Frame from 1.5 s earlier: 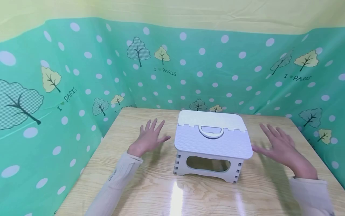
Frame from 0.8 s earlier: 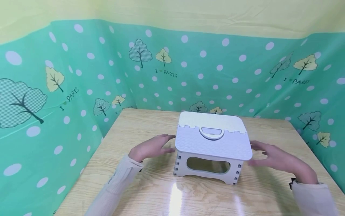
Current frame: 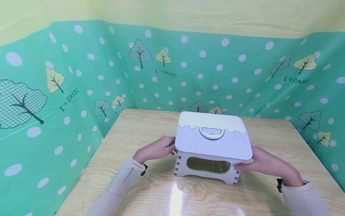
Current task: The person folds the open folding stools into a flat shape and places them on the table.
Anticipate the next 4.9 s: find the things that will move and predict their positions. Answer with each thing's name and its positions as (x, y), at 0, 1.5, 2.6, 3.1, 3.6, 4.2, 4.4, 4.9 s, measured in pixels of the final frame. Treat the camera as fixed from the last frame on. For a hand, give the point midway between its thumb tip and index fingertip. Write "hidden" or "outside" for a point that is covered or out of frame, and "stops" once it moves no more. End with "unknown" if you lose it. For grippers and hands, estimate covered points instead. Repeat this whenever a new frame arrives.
left hand: (181, 144) (185, 157) stops
right hand: (230, 156) (229, 164) stops

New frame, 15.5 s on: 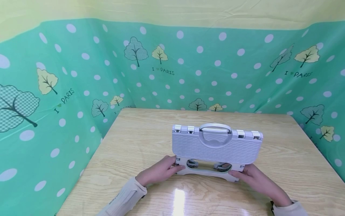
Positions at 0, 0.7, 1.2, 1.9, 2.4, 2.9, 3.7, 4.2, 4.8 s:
white plastic folding stool: (215, 151) (215, 151) (215, 151) (215, 151) (214, 148) (214, 147) (215, 146) (215, 146) (208, 139)
left hand: (186, 164) (186, 163) (186, 162) (180, 159) (182, 161) (182, 160) stops
right hand: (227, 166) (226, 166) (227, 167) (233, 163) (230, 161) (228, 160) (229, 158) (229, 159) (226, 157)

